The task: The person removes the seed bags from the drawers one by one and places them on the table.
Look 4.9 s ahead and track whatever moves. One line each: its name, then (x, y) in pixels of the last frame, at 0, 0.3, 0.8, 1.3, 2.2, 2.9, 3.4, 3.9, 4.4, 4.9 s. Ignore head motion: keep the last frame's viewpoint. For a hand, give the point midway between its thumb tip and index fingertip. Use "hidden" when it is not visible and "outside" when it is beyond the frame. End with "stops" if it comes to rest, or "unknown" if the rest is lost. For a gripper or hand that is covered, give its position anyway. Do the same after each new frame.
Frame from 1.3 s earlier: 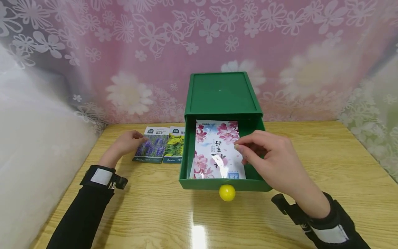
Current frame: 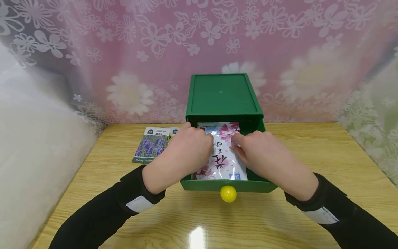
white seed bag with pink blossoms: (220, 151) (222, 149) (221, 146) (219, 148) (157, 148) (122, 136) (127, 143) (125, 149) stops
left hand: (208, 149) (208, 144) (207, 138) (203, 140) (154, 130) (115, 128) (121, 135) (121, 135) (172, 122) (211, 155)
right hand: (238, 150) (238, 147) (238, 137) (239, 139) (223, 175) (229, 186) (229, 187) (230, 184) (229, 171) (234, 162)

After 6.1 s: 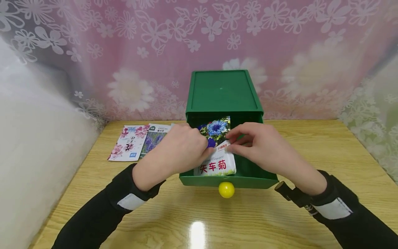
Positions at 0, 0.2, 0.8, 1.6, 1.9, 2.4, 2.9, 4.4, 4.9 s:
blue cornflower seed bag: (216, 145) (215, 145) (228, 136) (202, 132) (163, 119) (110, 126) (108, 140) stops
left hand: (206, 153) (207, 153) (214, 146) (190, 128) (151, 116) (99, 118) (98, 138) (189, 111) (196, 111)
right hand: (230, 144) (229, 146) (241, 129) (236, 139) (237, 141) (236, 141) (236, 142) (227, 210) (225, 199)

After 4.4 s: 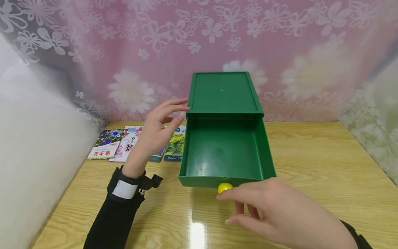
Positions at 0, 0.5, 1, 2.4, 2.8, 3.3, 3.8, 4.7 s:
green drawer with yellow knob: (225, 153) (226, 152) (226, 136) (224, 121) stops
green drawer with yellow knob: hidden hidden hidden (221, 140) (222, 144) (223, 153) (224, 165) (224, 166)
left hand: (189, 113) (196, 112) (188, 108) (197, 114) stops
right hand: (225, 212) (223, 201) (224, 169) (225, 146) (222, 152) (223, 180) (224, 209) (233, 163)

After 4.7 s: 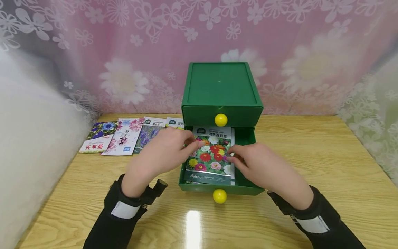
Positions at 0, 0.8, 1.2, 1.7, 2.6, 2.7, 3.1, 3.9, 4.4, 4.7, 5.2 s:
green zinnia seed bag: (210, 155) (214, 154) (219, 154) (224, 156) (267, 158) (281, 152) (315, 117) (266, 137) (261, 138) stops
left hand: (203, 149) (207, 165) (206, 157) (209, 154) (223, 157) (223, 155) (219, 147) (213, 141) (211, 140) (210, 143) (204, 151)
right hand: (230, 160) (230, 154) (237, 144) (241, 141) (276, 142) (291, 134) (329, 104) (266, 129) (267, 122) (271, 120) (230, 156)

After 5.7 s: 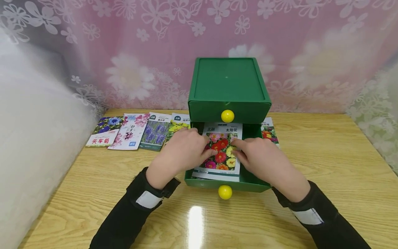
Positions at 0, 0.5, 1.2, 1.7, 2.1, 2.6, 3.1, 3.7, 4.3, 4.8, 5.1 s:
white seed bag with red and yellow flowers: (220, 151) (228, 149) (250, 159) (303, 119) (309, 117) (298, 136) (292, 141) stops
left hand: (210, 154) (213, 149) (224, 152) (224, 146) (221, 143) (220, 142) (216, 152) (220, 166) (219, 157) (210, 150) (211, 152)
right hand: (235, 151) (243, 137) (267, 139) (329, 106) (331, 107) (313, 127) unknown

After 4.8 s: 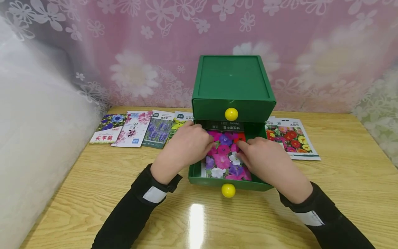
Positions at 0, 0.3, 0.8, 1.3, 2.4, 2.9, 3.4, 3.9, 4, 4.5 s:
pink and purple petunia seed bag: (226, 151) (226, 151) (228, 146) (252, 152) (326, 113) (328, 124) (329, 133) (324, 142) stops
left hand: (213, 148) (214, 150) (218, 144) (229, 153) (224, 152) (220, 160) (223, 156) (222, 156) (222, 156) (226, 158)
right hand: (241, 154) (240, 151) (243, 143) (263, 138) (354, 99) (356, 112) (354, 127) (353, 130) (353, 123) (300, 115)

